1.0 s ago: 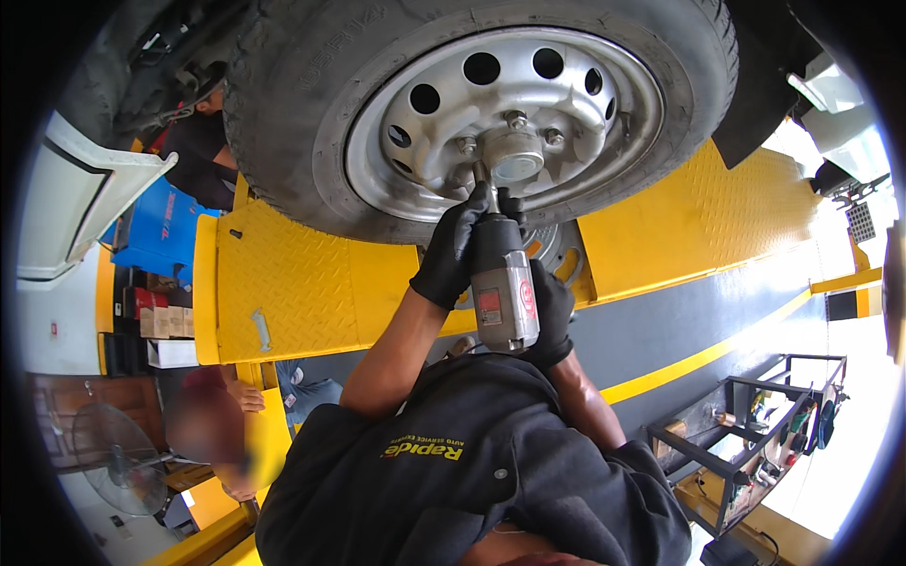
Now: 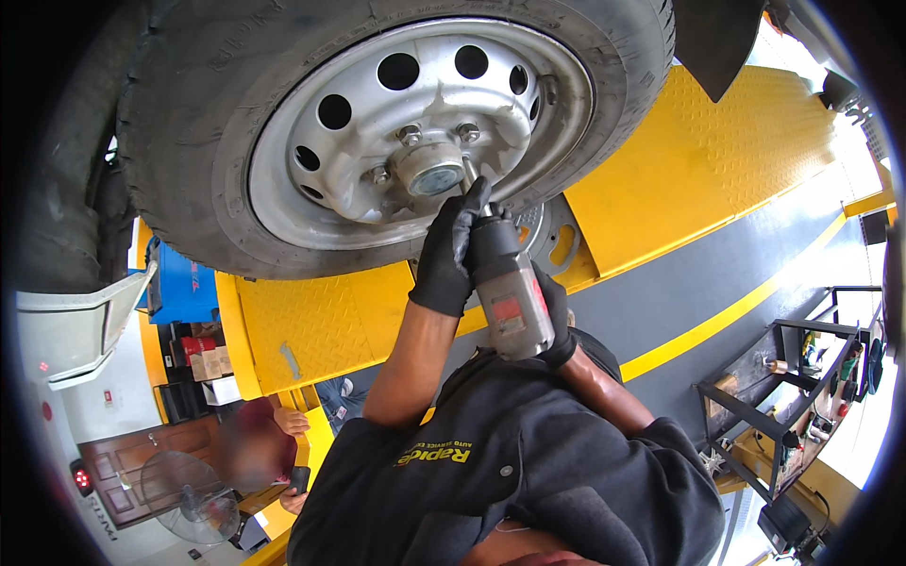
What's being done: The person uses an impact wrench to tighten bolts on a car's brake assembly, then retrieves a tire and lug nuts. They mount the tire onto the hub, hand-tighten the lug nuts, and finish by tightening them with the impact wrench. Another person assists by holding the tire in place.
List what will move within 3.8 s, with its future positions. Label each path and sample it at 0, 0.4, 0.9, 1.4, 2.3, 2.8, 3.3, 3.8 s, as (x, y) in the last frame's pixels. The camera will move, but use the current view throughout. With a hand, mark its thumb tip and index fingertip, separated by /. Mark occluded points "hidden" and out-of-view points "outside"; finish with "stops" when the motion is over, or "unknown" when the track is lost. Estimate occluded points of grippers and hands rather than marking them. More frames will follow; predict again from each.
grey pneumatic impact wrench with red label: (507, 287) (506, 278) (535, 269) (532, 260) (529, 295) (516, 389) outside outside
left hand: (480, 180)/(486, 194) (474, 174)/(489, 177) (473, 168)/(511, 160) (475, 157)/(514, 160) (446, 184)/(496, 195) (506, 432)/(477, 415) outside outside
right hand: (500, 301)/(508, 265) (510, 290)/(518, 264) (516, 306)/(527, 265) (529, 288)/(537, 256) (528, 291)/(527, 277) (480, 424)/(490, 423) outside outside

